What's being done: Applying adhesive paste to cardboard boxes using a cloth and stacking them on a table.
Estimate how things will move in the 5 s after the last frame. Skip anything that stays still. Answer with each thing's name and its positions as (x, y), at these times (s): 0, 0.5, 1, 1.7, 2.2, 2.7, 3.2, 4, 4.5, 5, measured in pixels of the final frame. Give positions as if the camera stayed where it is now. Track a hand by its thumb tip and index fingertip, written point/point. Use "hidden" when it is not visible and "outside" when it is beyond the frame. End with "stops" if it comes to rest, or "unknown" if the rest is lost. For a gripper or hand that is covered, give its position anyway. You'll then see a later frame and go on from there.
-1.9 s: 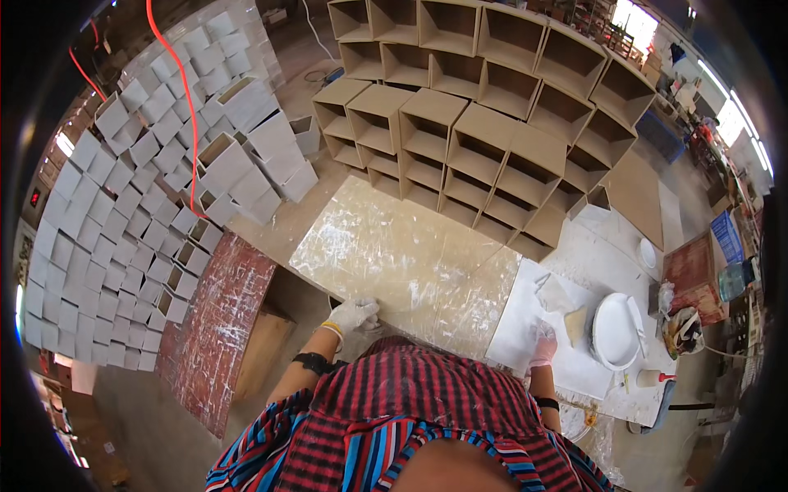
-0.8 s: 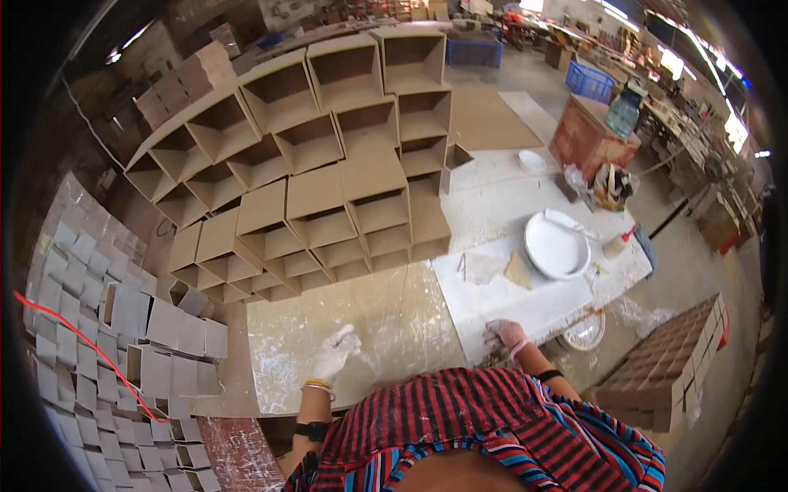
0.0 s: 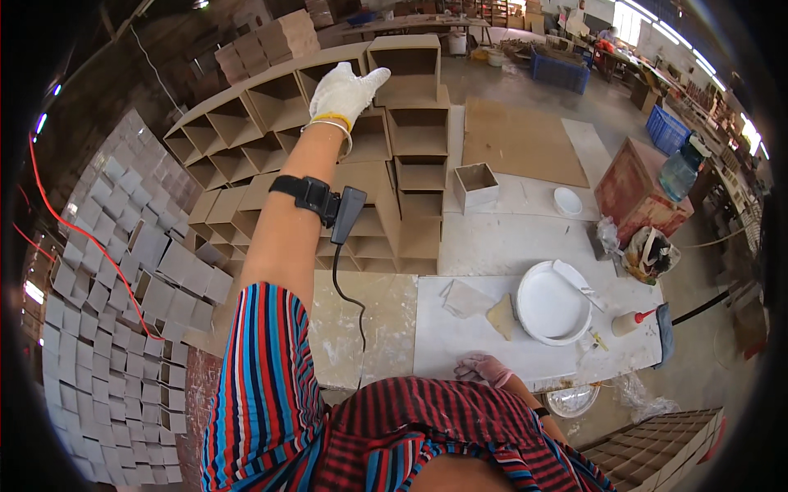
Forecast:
pair of brown cardboard boxes: (372, 71) (374, 82) (326, 156) (314, 169) stops
pair of brown cardboard boxes: (254, 108) (254, 108) (254, 108) (254, 108) (261, 105) (186, 149) (197, 191) (225, 188) stops
open brown cardboard box: (203, 133) (203, 133) (203, 133) (203, 133) (203, 133) (203, 133) (203, 133) (220, 124) (208, 90) (299, 102)
open brown cardboard box: (181, 148) (181, 148) (181, 148) (181, 148) (181, 148) (181, 148) (181, 148) (186, 133) (167, 112) (222, 98)
left hand: (386, 72)/(348, 80) (375, 59)/(346, 73) (315, 151)/(289, 170) (252, 154)/(241, 163) (268, 92)/(256, 116) (161, 157)/(164, 164) (190, 196)/(188, 205) (200, 132)/(191, 136) (181, 103)/(172, 117) (255, 91)/(236, 99)
right hand: (465, 360)/(458, 363) (466, 361)/(458, 368) (466, 358)/(458, 365) (466, 361)/(463, 365) (476, 359)/(471, 361) (480, 354)/(474, 359) (480, 354)/(477, 359) (484, 358)/(481, 362) (479, 357)/(475, 361) (472, 354)/(467, 361)

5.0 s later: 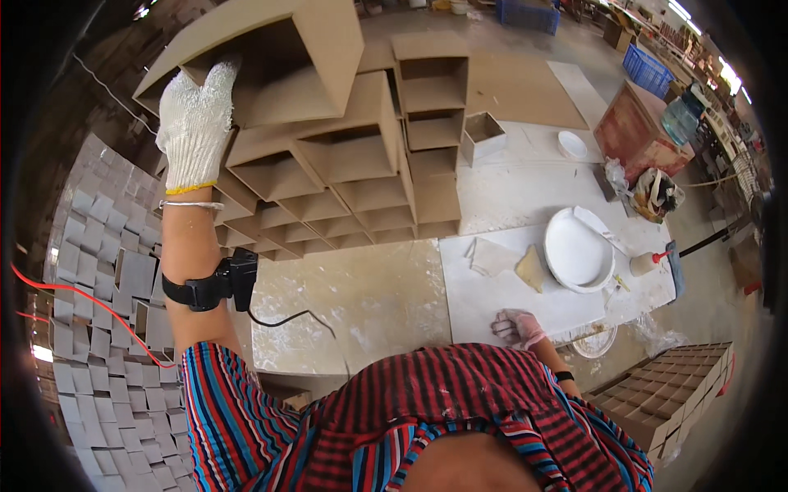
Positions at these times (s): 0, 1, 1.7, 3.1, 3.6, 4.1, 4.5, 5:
open brown cardboard box: (291, 61) (487, 183) (493, 206) (474, 313) (456, 305) (467, 311) (491, 311) (486, 309)
open brown cardboard box: (187, 76) (428, 182) (434, 197) stops
paste-stained yellowish cloth: (529, 268) hidden hidden (532, 284) (492, 296) (482, 292) (555, 272) (534, 277)
left hand: (232, 57)/(205, 75) (470, 189)/(453, 185) (486, 241)/(476, 212) (444, 317)/(450, 307) (422, 311)/(426, 301) (439, 312)/(438, 296) (457, 308)/(461, 298) (471, 302)/(451, 282)
right hand: (504, 312)/(500, 319) (512, 273)/(524, 248) (498, 229)/(508, 215) (535, 287)/(532, 271) (489, 301)/(492, 289) (483, 297)/(481, 284) (561, 265)/(549, 262) (541, 273)/(531, 260)

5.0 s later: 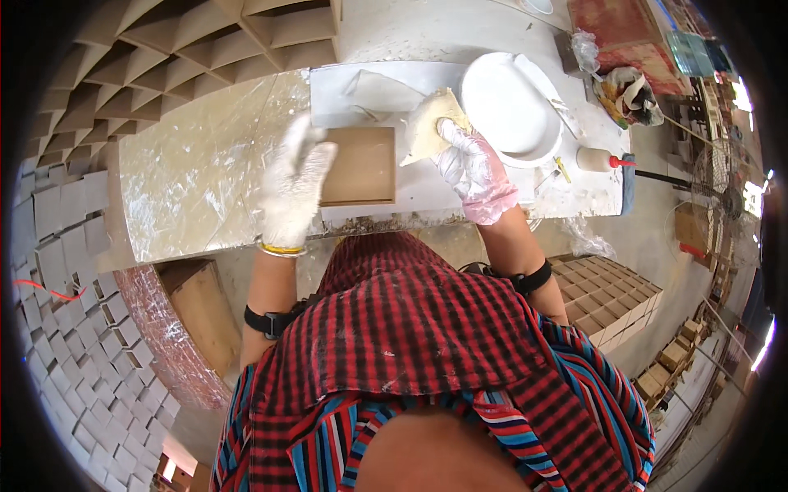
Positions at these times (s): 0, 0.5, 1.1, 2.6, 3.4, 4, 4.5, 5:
open brown cardboard box: (357, 166) (357, 166) (357, 166) (379, 164) (375, 158) (376, 159) (383, 156) (388, 154)
paste-stained yellowish cloth: (432, 125) (391, 130) (411, 152) (431, 144) (367, 178) (362, 195) (416, 192) (429, 171)
left hand: (330, 153)/(306, 124) (371, 173)/(353, 116) (341, 163)/(324, 114) (336, 147)/(322, 139) (332, 150)/(331, 131) (333, 151)/(335, 130) (344, 150)/(346, 129) (352, 148)/(350, 124)
right hand: (446, 123)/(434, 102) (405, 137)/(397, 106) (407, 160)/(400, 145) (433, 146)/(427, 137) (376, 193)/(356, 175) (369, 205)/(352, 189) (419, 200)/(401, 186) (437, 174)/(428, 161)

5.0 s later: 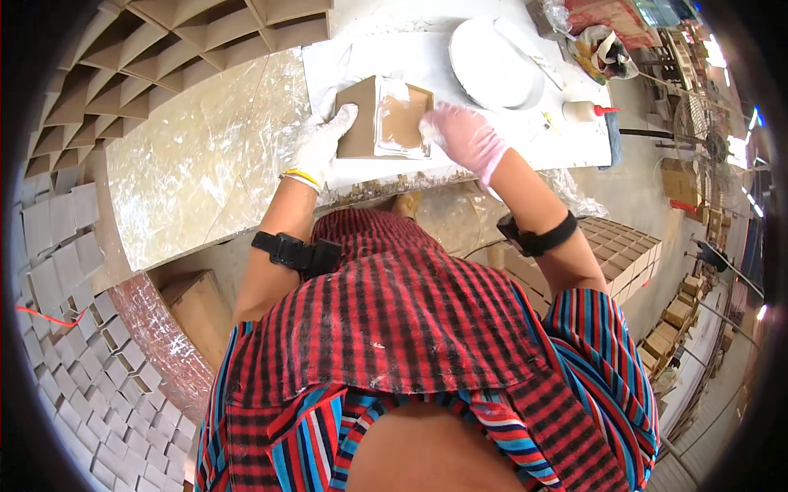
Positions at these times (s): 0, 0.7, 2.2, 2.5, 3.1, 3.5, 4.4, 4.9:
paste-stained yellowish cloth: (430, 128) (435, 118) (438, 87) (391, 86) (375, 84) (361, 165) (386, 143) (368, 101)
left hand: (355, 108)/(348, 91) (358, 105)/(354, 89) (361, 104)/(345, 88) (354, 109)/(341, 96) (344, 113)/(338, 98) (341, 111)/(338, 98) (332, 117)/(337, 106) (330, 119)/(334, 108)
right hand: (438, 129)/(427, 119) (439, 128)/(435, 111) (429, 93)/(437, 79) (384, 87)/(391, 73) (364, 101)/(362, 76) (379, 158)/(355, 146) (392, 136)/(379, 127) (364, 109)/(367, 92)

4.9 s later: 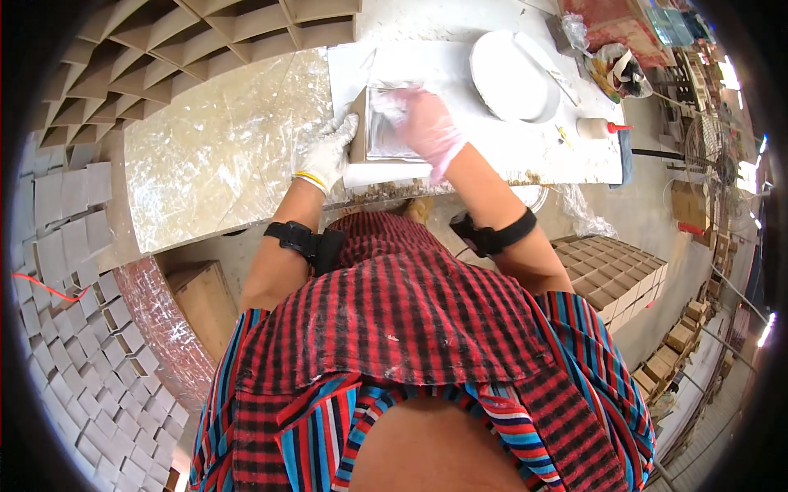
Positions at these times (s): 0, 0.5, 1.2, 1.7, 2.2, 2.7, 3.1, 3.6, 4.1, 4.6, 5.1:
paste-stained yellowish cloth: (390, 105) (386, 108) (384, 144) (372, 161) (422, 150) (448, 147) (447, 115) (454, 101) (444, 92) (451, 157) (436, 118)
right hand: (385, 111)/(390, 95) (389, 116)/(380, 100) (402, 152)/(377, 144) (392, 158)/(365, 153) (438, 163)/(410, 161) (449, 152)/(431, 143) (448, 116)/(445, 102) (454, 103)/(448, 88) (453, 104)/(443, 88) (456, 156)/(449, 143) (443, 130)/(435, 118)

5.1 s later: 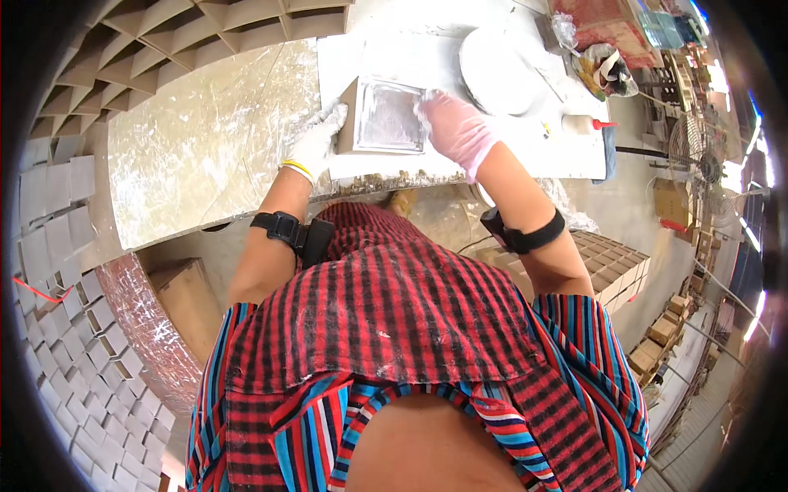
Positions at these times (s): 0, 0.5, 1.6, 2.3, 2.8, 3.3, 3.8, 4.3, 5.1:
open brown cardboard box: (384, 116) (386, 115) (382, 119) (382, 118) (368, 121) (374, 102) (364, 111) (362, 111) (353, 112)
paste-stained yellowish cloth: (425, 111) (423, 140) (380, 100) (388, 126) (452, 123) (478, 136) (453, 156) (444, 144) (368, 60)
left hand: (342, 110)/(346, 103) (344, 110)/(346, 103) (341, 112)/(347, 104) (341, 114)/(345, 105) (329, 112)/(339, 110) (377, 108)/(380, 93) (373, 153)/(376, 125) (368, 152)/(373, 116) (365, 146)/(362, 130)
right hand: (431, 122)/(423, 111) (434, 141)/(431, 136) (384, 116)/(372, 93) (398, 134)/(385, 117) (448, 118)/(440, 99) (484, 128)/(475, 111) (458, 143)/(450, 127) (453, 136)/(442, 120) (372, 71)/(374, 57)

